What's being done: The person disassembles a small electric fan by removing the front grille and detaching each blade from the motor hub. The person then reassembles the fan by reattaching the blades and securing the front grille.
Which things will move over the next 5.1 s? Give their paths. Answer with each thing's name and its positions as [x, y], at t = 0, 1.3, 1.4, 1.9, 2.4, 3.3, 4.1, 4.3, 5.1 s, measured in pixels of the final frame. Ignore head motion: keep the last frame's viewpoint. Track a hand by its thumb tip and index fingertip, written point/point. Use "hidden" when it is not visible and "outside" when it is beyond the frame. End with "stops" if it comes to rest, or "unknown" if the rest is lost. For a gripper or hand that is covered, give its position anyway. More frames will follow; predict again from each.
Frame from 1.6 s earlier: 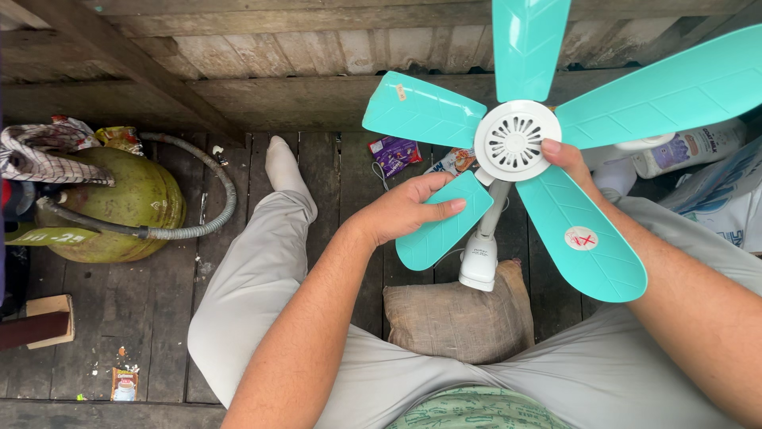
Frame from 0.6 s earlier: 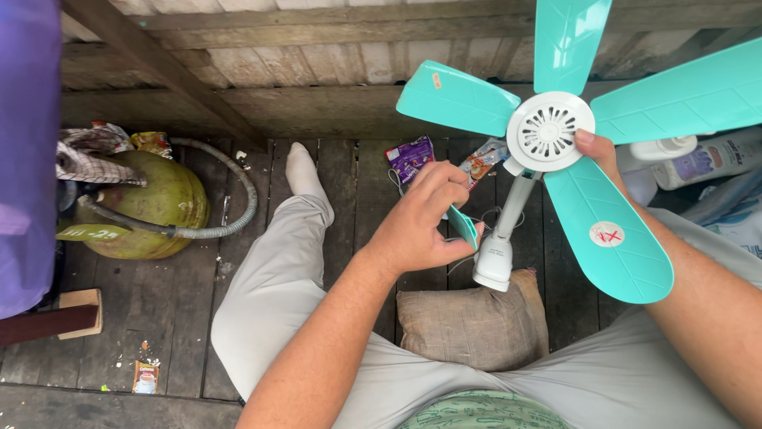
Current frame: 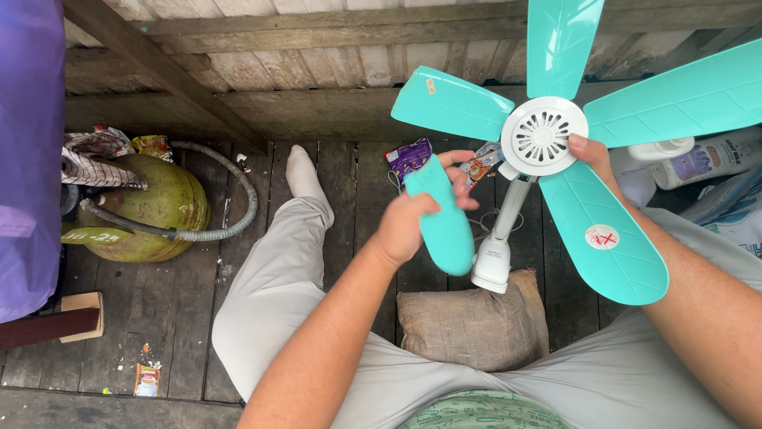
teal and white clip fan: [543, 137] [519, 154] [518, 153] [505, 163] [499, 175] [493, 187] [496, 180] [499, 180] [470, 214]
plain teal fan blade: [441, 217] [468, 209] [467, 209] [460, 209] [457, 212] [456, 218] [461, 213] [446, 242] [437, 301]
teal fan blade with round red X sticker: [601, 236] [581, 245] [579, 244] [554, 255] [535, 265] [527, 277] [535, 270] [544, 269] [558, 283]
left hand: [438, 205]/[473, 153] [489, 221]/[466, 190] [488, 221]/[466, 191] [484, 218]/[462, 196] [478, 223]/[455, 206] [476, 229]/[454, 211] [487, 218]/[463, 205] [492, 230]/[472, 192] [488, 251]/[478, 169]
right hand: [572, 138]/[530, 135] [544, 156]/[508, 156] [544, 156]/[508, 160] [525, 166]/[498, 172] [514, 172]/[487, 181] [499, 186]/[475, 190] [501, 182]/[479, 192] [505, 181]/[483, 186] [517, 177]/[451, 171]

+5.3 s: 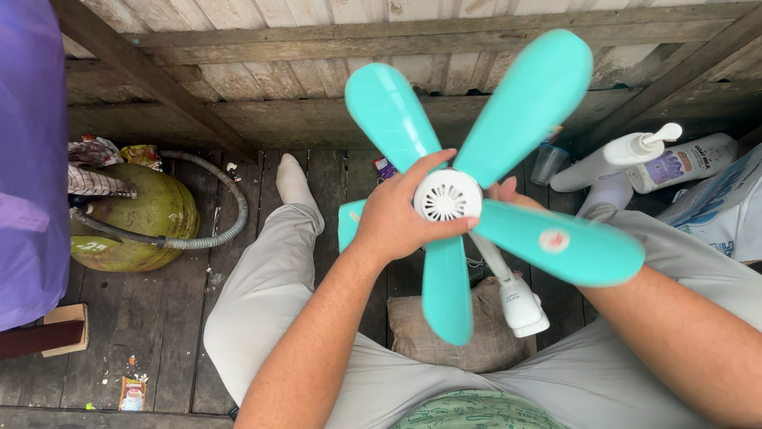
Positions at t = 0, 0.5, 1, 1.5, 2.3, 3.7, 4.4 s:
teal and white clip fan: [448, 200] [417, 176] [427, 192] [444, 168] [411, 212] [424, 193] [408, 206]
plain teal fan blade: [446, 290] [477, 257] [482, 259] [477, 252] [495, 180] [357, 213] [424, 263]
teal fan blade with round red X sticker: [555, 241] [521, 143] [512, 158] [539, 162] [411, 132] [379, 143] [346, 248]
left hand: [473, 229]/[450, 154] [441, 179]/[408, 156] [419, 200]/[398, 182] [406, 189]/[385, 182] [414, 206]/[409, 195] [466, 307]/[456, 285] [413, 224]/[424, 203]
right hand: [499, 182]/[448, 172] [460, 207]/[446, 219] [469, 211]/[453, 234] [483, 200]/[462, 220] [457, 222]/[455, 252] [462, 226]/[471, 210] [450, 252]/[449, 228]

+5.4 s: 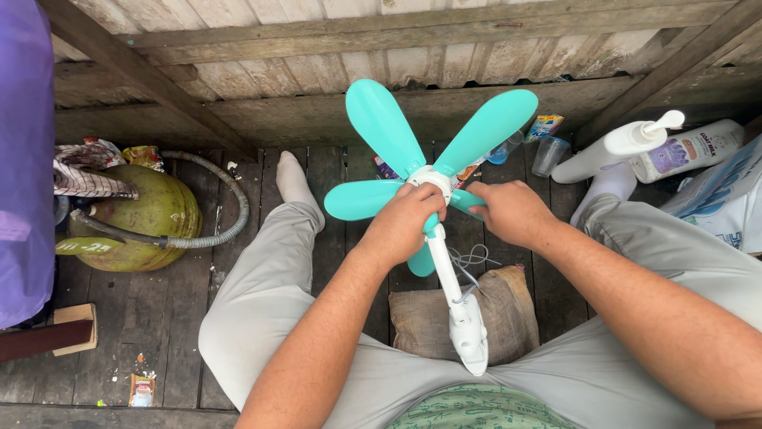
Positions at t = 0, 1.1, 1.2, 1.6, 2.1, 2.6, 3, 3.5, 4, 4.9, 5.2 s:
teal and white clip fan: [429, 197] [433, 195] [437, 197] [446, 202] [443, 211] [443, 202] [431, 216] [431, 232] [431, 236] stops
plain teal fan blade: [420, 259] [453, 243] [443, 248] [387, 221] [368, 227] [360, 222] [379, 264] [385, 276] stops
teal fan blade with round red X sticker: [362, 199] [369, 211] [372, 200] [379, 160] [368, 155] [349, 148] [355, 160] [365, 190] stops
left hand: [419, 233]/[438, 218] [426, 227]/[444, 222] [431, 233]/[447, 230] [437, 235]/[461, 222] [441, 217]/[464, 191] [443, 200]/[459, 175] [436, 233]/[454, 197] [433, 255]/[444, 223] [434, 258]/[448, 225] [440, 256]/[455, 225] [440, 256]/[454, 226]
right hand: [472, 209]/[470, 195] [485, 176]/[465, 161] [476, 187]/[450, 172] [479, 198]/[476, 177] [474, 209]/[479, 184] [473, 187]/[470, 162] [457, 223]/[461, 187] [449, 249]/[458, 219] [450, 250]/[456, 222] stops

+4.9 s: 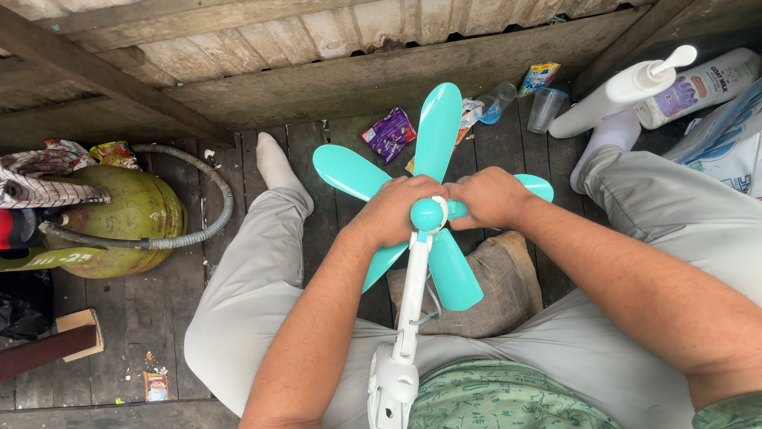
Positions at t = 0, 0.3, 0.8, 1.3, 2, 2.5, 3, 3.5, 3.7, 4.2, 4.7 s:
teal and white clip fan: [429, 213] [427, 213] [425, 211] [388, 202] [391, 204] [419, 209] [441, 216] [428, 209] stops
plain teal fan blade: [382, 262] [383, 263] [380, 264] [356, 259] [357, 258] [375, 257] [345, 237] [348, 189] [349, 186] stops
teal fan blade with round red X sticker: [351, 172] [351, 173] [347, 175] [313, 181] [315, 181] [343, 167] [383, 145] [414, 124] [422, 124] [420, 127] [426, 129]
left hand: [433, 233]/[447, 199] [433, 233]/[446, 200] [430, 233]/[441, 200] [397, 225]/[403, 189] [398, 231]/[405, 187] [422, 232]/[434, 195] [439, 241]/[451, 200] [443, 231]/[439, 184] [440, 234]/[441, 188] [434, 234]/[438, 195] [436, 237]/[445, 191]
right hand: [449, 226]/[447, 195] [450, 225]/[448, 197] [449, 223]/[447, 193] [483, 159]/[483, 156] [484, 167]/[487, 168] [470, 166]/[434, 155] [467, 196]/[441, 176] [463, 210]/[452, 181] [455, 215]/[455, 183] [457, 212]/[451, 188] [462, 218]/[449, 192]

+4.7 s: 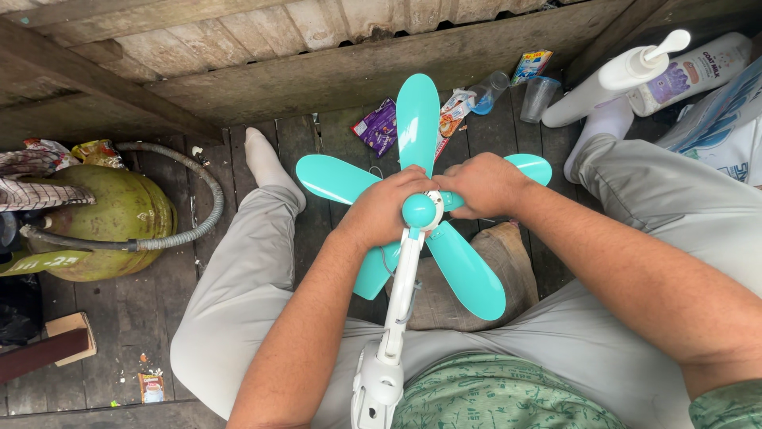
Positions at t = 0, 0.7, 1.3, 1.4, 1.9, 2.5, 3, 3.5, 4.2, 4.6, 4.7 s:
teal and white clip fan: [420, 211] [420, 212] [414, 204] [408, 195] [412, 204] [415, 202] [418, 199] [418, 197] [424, 201] [437, 213] [439, 214]
plain teal fan blade: [337, 180] [337, 178] [323, 191] [317, 195] [332, 181] [324, 189] [339, 167] [347, 162] [372, 117] [399, 120] [402, 118]
teal fan blade with round red X sticker: [417, 124] [421, 124] [386, 122] [363, 118] [389, 116] [377, 110] [408, 103] [422, 99] [481, 113] [508, 144] [515, 144]
left hand: [429, 235]/[437, 187] [425, 235]/[437, 190] [422, 226]/[423, 185] [421, 216]/[416, 175] [424, 217]/[424, 172] [426, 219]/[411, 164] [416, 215]/[412, 167] [417, 213]/[412, 165] [435, 224]/[430, 177] [439, 237]/[442, 194] [448, 237]/[444, 195]
right hand: [455, 214]/[442, 188] [457, 216]/[444, 189] [457, 180]/[445, 156] [446, 158]/[434, 143] [424, 231]/[400, 199] [430, 223]/[408, 193] [433, 220]/[408, 185] [430, 219]/[412, 188] [455, 207]/[423, 172] [462, 203]/[454, 176] [463, 204]/[456, 176]

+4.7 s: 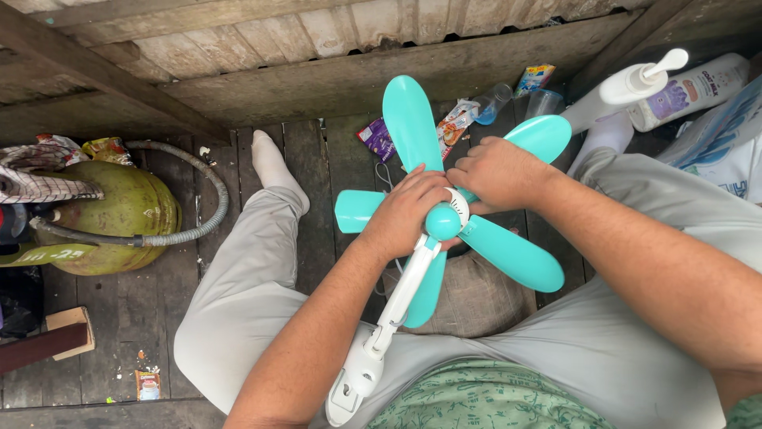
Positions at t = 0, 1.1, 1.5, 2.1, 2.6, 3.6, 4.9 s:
teal and white clip fan: [445, 219] [440, 216] [434, 217] [431, 212] [423, 207] [427, 209] [438, 225]
plain teal fan blade: [412, 125] [421, 123] [412, 125] [407, 122] [397, 122] [400, 122] [484, 132]
teal fan blade with round red X sticker: [524, 150] [533, 147] [532, 152] [527, 159] [493, 159] [469, 188] [469, 188]
left hand: [454, 242]/[451, 200] [447, 236]/[455, 193] [450, 237]/[453, 191] [445, 230]/[448, 188] [438, 225]/[439, 182] [434, 227]/[441, 182] [447, 249]/[446, 195]
right hand: [469, 210]/[463, 183] [473, 202]/[462, 183] [477, 204]/[464, 181] [468, 197]/[464, 160] [488, 155]/[501, 151] [478, 156]/[482, 131] [470, 197]/[433, 179]

